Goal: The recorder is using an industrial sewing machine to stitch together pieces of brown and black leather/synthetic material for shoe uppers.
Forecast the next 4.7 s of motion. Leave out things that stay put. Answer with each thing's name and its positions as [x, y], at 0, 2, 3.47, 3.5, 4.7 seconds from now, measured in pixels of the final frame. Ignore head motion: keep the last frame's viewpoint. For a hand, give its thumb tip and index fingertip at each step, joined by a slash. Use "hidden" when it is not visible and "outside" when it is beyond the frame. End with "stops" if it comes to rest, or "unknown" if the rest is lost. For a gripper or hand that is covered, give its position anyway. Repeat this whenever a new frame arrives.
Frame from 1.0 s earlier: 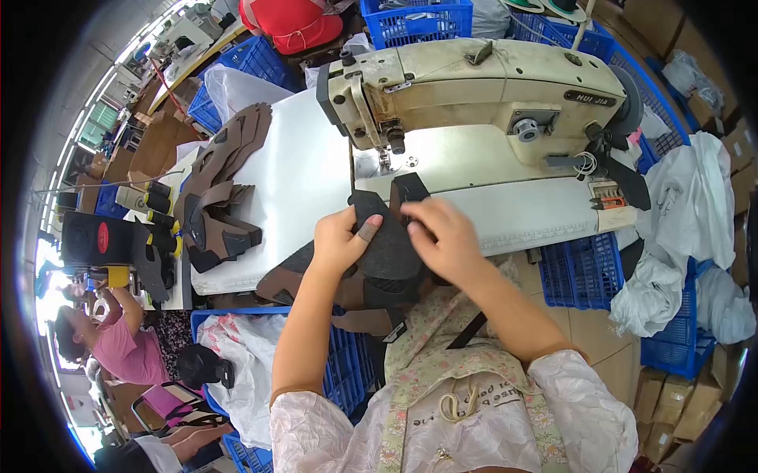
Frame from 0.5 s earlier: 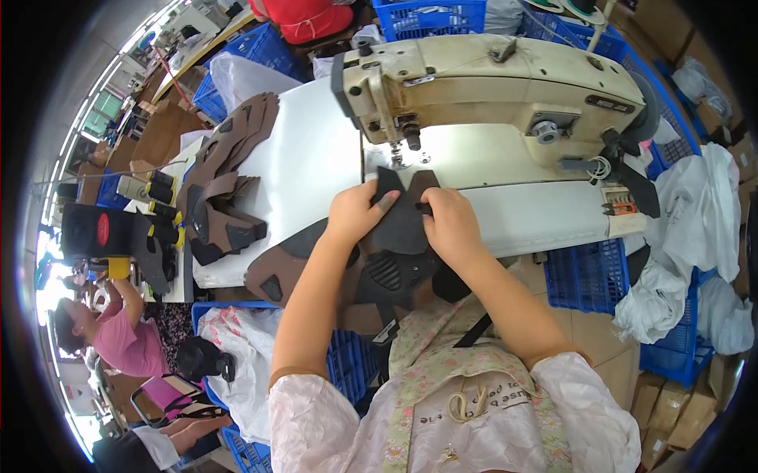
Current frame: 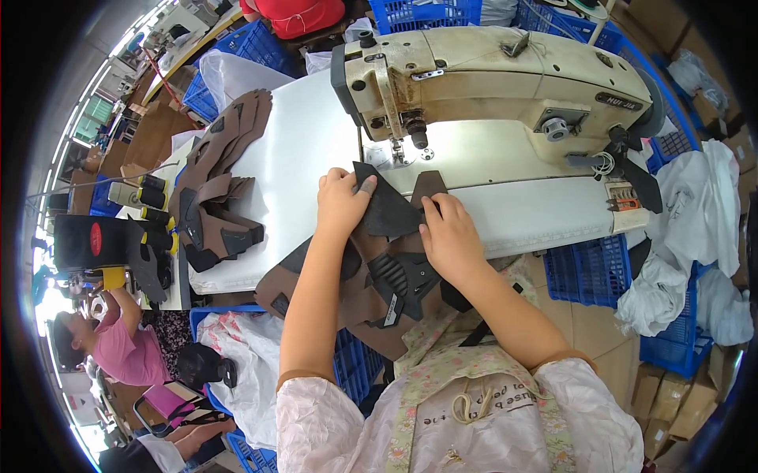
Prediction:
brown and black leather upper: [379, 270] [392, 265] [396, 262] [396, 261] [405, 247]
left hand: [372, 180]/[359, 183] [396, 212]/[404, 181] [402, 222]/[407, 187] [402, 222]/[407, 187] [401, 202]/[401, 169]
right hand: [425, 228]/[428, 201] [421, 231]/[427, 192] [420, 234]/[427, 194] [420, 234]/[427, 194] [423, 210]/[420, 173]

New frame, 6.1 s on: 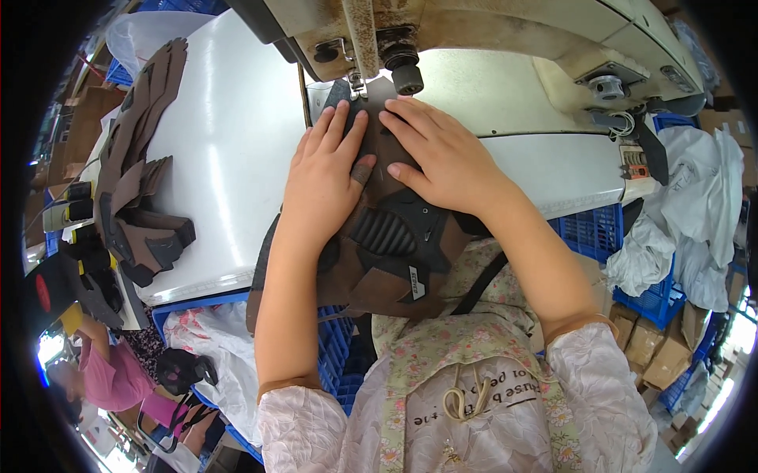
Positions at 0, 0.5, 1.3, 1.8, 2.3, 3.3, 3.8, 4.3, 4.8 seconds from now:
brown and black leather upper: [380, 225] [378, 224] [379, 217] [378, 212] [379, 212] [376, 190] [372, 181] [365, 172] [360, 162]

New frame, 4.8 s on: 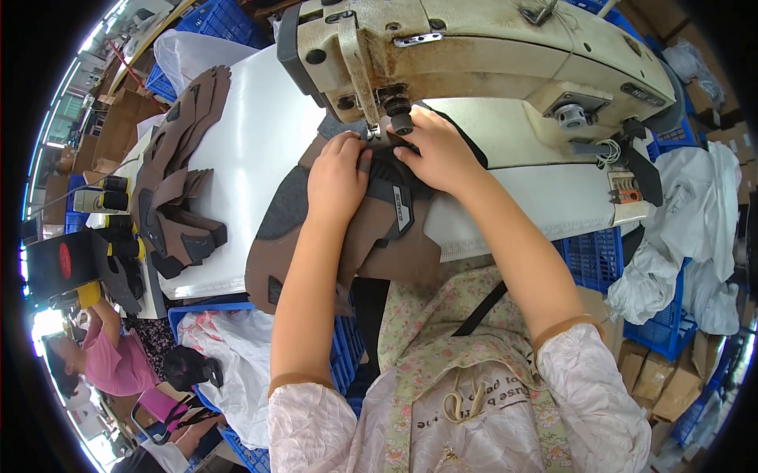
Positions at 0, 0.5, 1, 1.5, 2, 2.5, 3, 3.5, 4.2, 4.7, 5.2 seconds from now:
brown and black leather upper: [374, 192] [374, 186] [407, 194] [426, 171] [429, 178] [444, 179] [446, 178] [445, 172] [440, 170] stops
left hand: [366, 153]/[360, 144] [364, 148]/[358, 139] [374, 203]/[353, 167] [314, 176]/[341, 138] [324, 162]/[355, 142] [328, 163]/[354, 140] [327, 165]/[353, 144] [327, 157]/[353, 137] [326, 144]/[354, 127] stops
right hand: [397, 153]/[395, 134] [395, 149]/[395, 129] [403, 152]/[397, 126] [357, 223]/[368, 194] [356, 201]/[361, 181] [369, 215]/[370, 197] [367, 215]/[368, 197] [363, 207]/[365, 189] [356, 191]/[358, 171] [356, 189]/[357, 168] [353, 196]/[355, 173]

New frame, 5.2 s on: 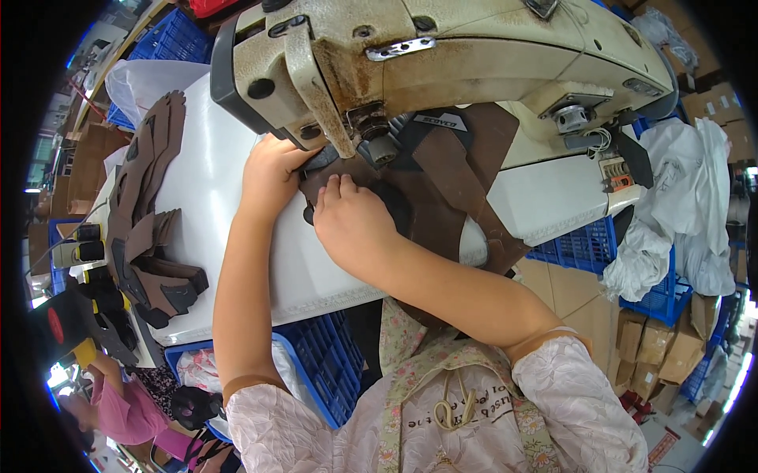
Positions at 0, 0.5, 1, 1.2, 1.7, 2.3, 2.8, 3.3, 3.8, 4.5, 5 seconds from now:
brown and black leather upper: [422, 180] [417, 192] [441, 187] [425, 178] [406, 153] [404, 145] [405, 141] [408, 135] stops
left hand: [294, 164]/[323, 141] [292, 165]/[320, 145] [297, 164]/[315, 150] [299, 164]/[317, 152] [321, 186]/[327, 149] [336, 199]/[335, 166] [332, 208]/[353, 168] [335, 203]/[346, 165] [330, 206]/[348, 168] stops
right hand: [333, 219]/[331, 194] [342, 304]/[326, 275] [489, 303]/[508, 265] [446, 267]/[496, 201] [475, 148]/[470, 112] [385, 194]/[375, 177] [382, 196]/[370, 181] [389, 188]/[372, 177] stops

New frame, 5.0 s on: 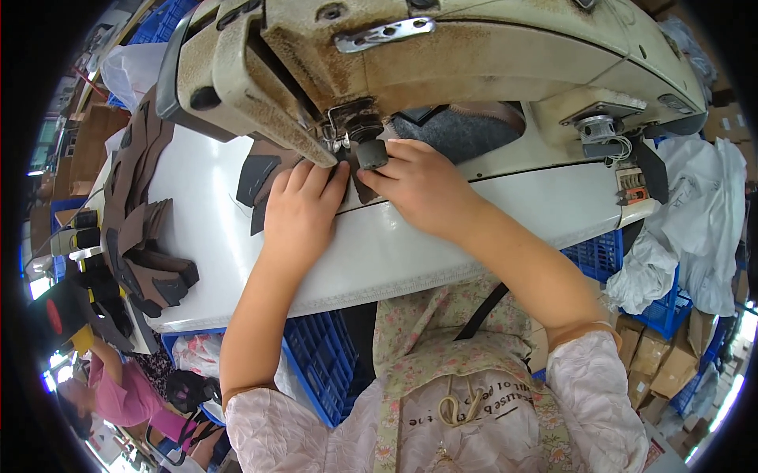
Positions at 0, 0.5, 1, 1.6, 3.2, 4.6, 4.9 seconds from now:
brown and black leather upper: [417, 128] [413, 125] [416, 118] [411, 115] [261, 148] [256, 153] [255, 153]
left hand: [325, 199]/[344, 168] [323, 195]/[338, 167] [327, 194]/[336, 163] [317, 196]/[326, 184] [321, 157]/[327, 147] [312, 164]/[323, 152] [312, 164]/[323, 152]
right hand: [385, 190]/[364, 174] [387, 190]/[369, 176] [388, 179]/[372, 164] [396, 179]/[380, 172] [372, 140]/[380, 135] [371, 142]/[378, 142] [370, 141]/[376, 141]

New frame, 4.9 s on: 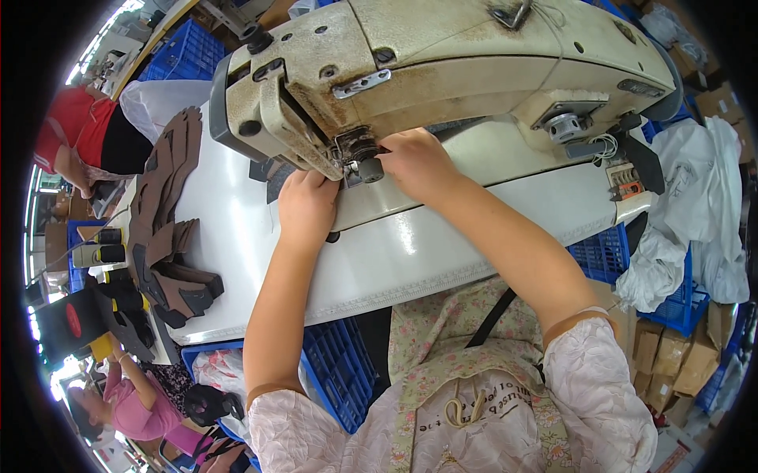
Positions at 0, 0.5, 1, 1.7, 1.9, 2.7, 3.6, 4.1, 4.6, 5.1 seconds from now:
brown and black leather upper: [275, 177] [275, 177] [275, 175] [272, 176] [276, 167] [269, 177] [275, 173] [270, 152] [276, 134] [244, 149]
orange thread snips: [627, 188] [627, 188] [627, 188] [627, 188] [627, 188] [627, 188] [559, 225] [289, 236] [355, 237] [346, 256]
left hand: [325, 187]/[335, 176] [326, 186]/[334, 176] [326, 185]/[334, 176] [320, 186]/[331, 171] [325, 180]/[337, 163] [307, 189]/[319, 170] [324, 175]/[321, 158] [337, 179]/[331, 170] [346, 181]/[340, 170] [283, 205]/[270, 175]
right hand: [375, 164]/[381, 164] [381, 163]/[383, 164] [376, 163]/[379, 160] [615, 173]/[605, 152] [683, 131]/[688, 124] [687, 82]/[671, 74] [579, 208]/[566, 206] [263, 247]/[314, 142] [334, 232]/[319, 205] [321, 234]/[318, 231]

